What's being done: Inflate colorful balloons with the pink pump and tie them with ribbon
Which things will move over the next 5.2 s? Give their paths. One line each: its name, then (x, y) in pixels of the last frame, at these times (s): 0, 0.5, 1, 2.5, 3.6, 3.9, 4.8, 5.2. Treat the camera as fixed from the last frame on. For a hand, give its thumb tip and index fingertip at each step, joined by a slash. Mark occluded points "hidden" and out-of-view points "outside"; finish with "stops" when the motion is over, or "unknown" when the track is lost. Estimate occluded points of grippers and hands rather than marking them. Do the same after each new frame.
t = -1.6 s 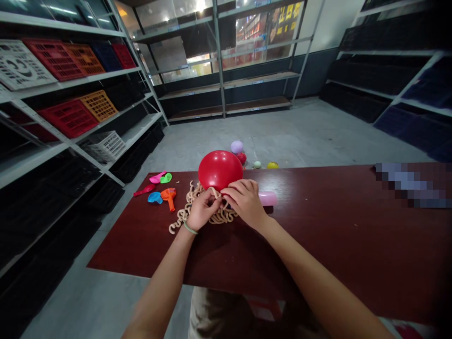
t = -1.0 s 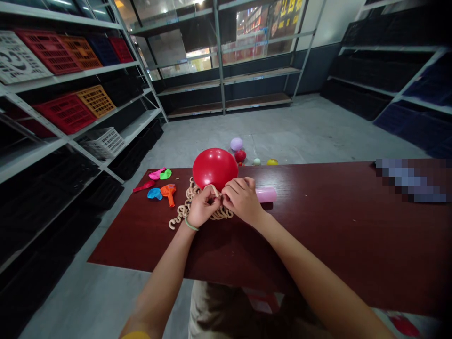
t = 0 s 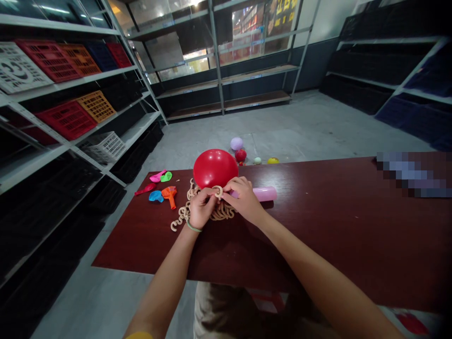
red inflated balloon: (215, 169) (216, 170) (219, 169) (228, 162) stops
orange balloon: (169, 194) (169, 194) (169, 194) (169, 194) (169, 194) (169, 196) (196, 172) (187, 179)
pink hand pump: (258, 195) (258, 195) (258, 195) (258, 195) (258, 195) (239, 197) (249, 191) (247, 191)
left hand: (217, 194)/(219, 193) (220, 197)/(222, 190) (207, 186)/(207, 187) (194, 182)/(197, 178) (179, 202)/(172, 205) (181, 200)/(172, 205) (193, 170)/(196, 170) (193, 175)/(194, 172)
right hand: (221, 192)/(223, 194) (223, 189)/(226, 194) (226, 191)/(226, 192) (228, 200)/(226, 199) (222, 213)/(218, 210) (240, 205)/(235, 195) (255, 196)/(252, 181) (254, 198)/(250, 182)

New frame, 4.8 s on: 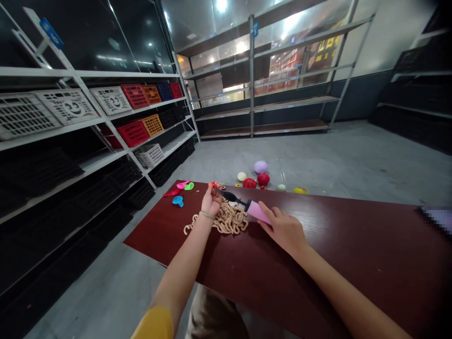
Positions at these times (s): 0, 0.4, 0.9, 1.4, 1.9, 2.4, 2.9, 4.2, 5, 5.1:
orange balloon: (214, 186) (206, 190) (206, 189) (212, 189) (204, 192) (206, 192) (205, 194) (191, 187) (186, 183) (174, 185)
pink hand pump: (258, 212) (258, 212) (258, 213) (258, 213) (253, 215) (252, 216) (250, 217) (253, 221) (259, 220) (266, 219)
left hand: (212, 184)/(214, 184) (211, 188)/(212, 186) (213, 187)/(215, 185) (219, 188)/(221, 186) (211, 189)/(218, 187) (218, 188)/(224, 191) (213, 190)/(221, 188) (208, 189)/(210, 195) (204, 186)/(207, 192) (196, 187)/(200, 192)
right hand: (263, 218)/(262, 203) (262, 220)/(260, 204) (261, 220)/(260, 204) (261, 220)/(262, 204) (256, 223)/(257, 206) (253, 224)/(255, 207) (250, 225)/(252, 207) (258, 228)/(260, 215) (263, 225)/(265, 213) (270, 224)/(270, 212)

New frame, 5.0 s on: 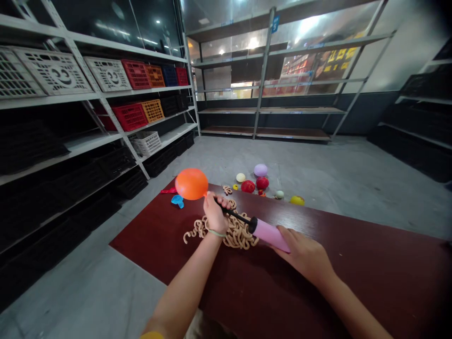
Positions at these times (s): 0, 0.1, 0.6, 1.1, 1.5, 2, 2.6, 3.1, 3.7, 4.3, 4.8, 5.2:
orange balloon: (191, 184) (177, 184) (201, 182) (178, 190) (195, 179) (205, 177) (179, 192) (181, 190) (198, 176) (198, 175) (169, 189) (197, 175)
left hand: (212, 190)/(215, 197) (203, 189)/(206, 195) (223, 194)/(227, 202) (203, 190)/(205, 197) (220, 190)/(223, 200) (225, 194)/(229, 204) (205, 188)/(207, 196) (206, 189)/(207, 196) (220, 191)/(222, 202) (227, 198)/(230, 207) (210, 193)/(211, 201) (222, 195)/(225, 204)
right hand: (276, 243)/(278, 229) (282, 242)/(284, 228) (262, 247)/(266, 233) (277, 241)/(280, 229) (278, 240)/(279, 226) (269, 245)/(270, 232) (275, 240)/(277, 230) (278, 240)/(278, 229) (273, 243)/(275, 229) (266, 246)/(268, 232) (277, 243)/(280, 230) (271, 243)/(274, 229)

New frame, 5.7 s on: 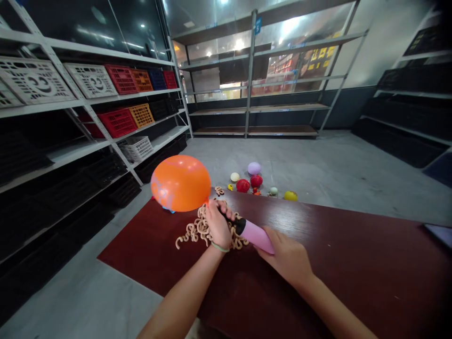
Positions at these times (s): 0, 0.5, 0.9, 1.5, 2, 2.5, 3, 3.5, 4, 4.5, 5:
orange balloon: (181, 183) (152, 202) (193, 170) (190, 174) (154, 209) (177, 177) (202, 170) (154, 211) (178, 173) (195, 174) (154, 218)
pink hand pump: (254, 234) (272, 225) (254, 231) (252, 235) (268, 227) (263, 229) (251, 231) (267, 228) (263, 228) (255, 229) (269, 227)
left hand: (214, 197)/(217, 205) (194, 191)/(197, 199) (213, 195)/(217, 204) (215, 197)/(218, 205) (196, 194)/(197, 201) (208, 194)/(210, 202) (218, 197)/(222, 206) (203, 193)/(205, 200) (212, 195)/(215, 203) (219, 198)/(224, 207) (202, 194)/(204, 202)
right hand: (261, 241)/(264, 228) (281, 231)/(282, 218) (262, 242)/(263, 225) (259, 243)/(259, 223) (280, 234)/(276, 218) (276, 237)/(273, 220) (260, 242)/(260, 226) (277, 236)/(274, 221) (276, 237)/(272, 220) (265, 239)/(263, 222) (281, 235)/(275, 219)

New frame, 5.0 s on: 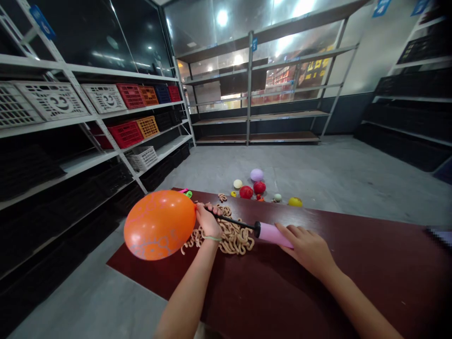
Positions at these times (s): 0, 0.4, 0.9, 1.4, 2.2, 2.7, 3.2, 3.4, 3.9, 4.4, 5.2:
orange balloon: (160, 224) (209, 177) (154, 211) (169, 179) (203, 170) (242, 179) (258, 192) (251, 194) (255, 193) (267, 191) (271, 191)
pink hand pump: (270, 234) (254, 235) (256, 235) (257, 235) (259, 232) (261, 231) (258, 234) stops
left hand: (204, 200)/(207, 208) (218, 203)/(221, 210) (207, 203)/(209, 210) (210, 199)/(214, 206) (222, 207)/(225, 225) (230, 213)/(231, 223) (238, 223)/(236, 229) (239, 224)/(238, 229) (241, 224)/(239, 229) (240, 215)/(240, 224) (238, 215)/(236, 217)
right hand: (282, 241)/(276, 225) (266, 246)/(263, 227) (267, 246)/(264, 226) (264, 248)/(265, 227) (266, 241)/(265, 225) (272, 238)/(269, 228) (251, 227)/(234, 216) (247, 225)/(231, 212) (245, 221)/(232, 211) (253, 214)/(241, 206) (255, 212)/(243, 204)

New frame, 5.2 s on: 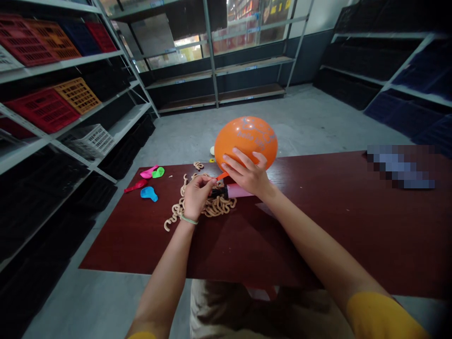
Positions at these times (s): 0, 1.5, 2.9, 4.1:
orange balloon: (246, 146) (229, 149) (229, 149) (215, 149)
beige curly ribbon piece: hidden (235, 171) (221, 178) (221, 170)
left hand: (216, 179)/(215, 182) (213, 179)/(212, 180) (216, 182)/(217, 180) (206, 175)/(206, 178)
right hand: (233, 172)/(220, 167) (241, 158)/(243, 155) (226, 173)/(224, 177) unknown

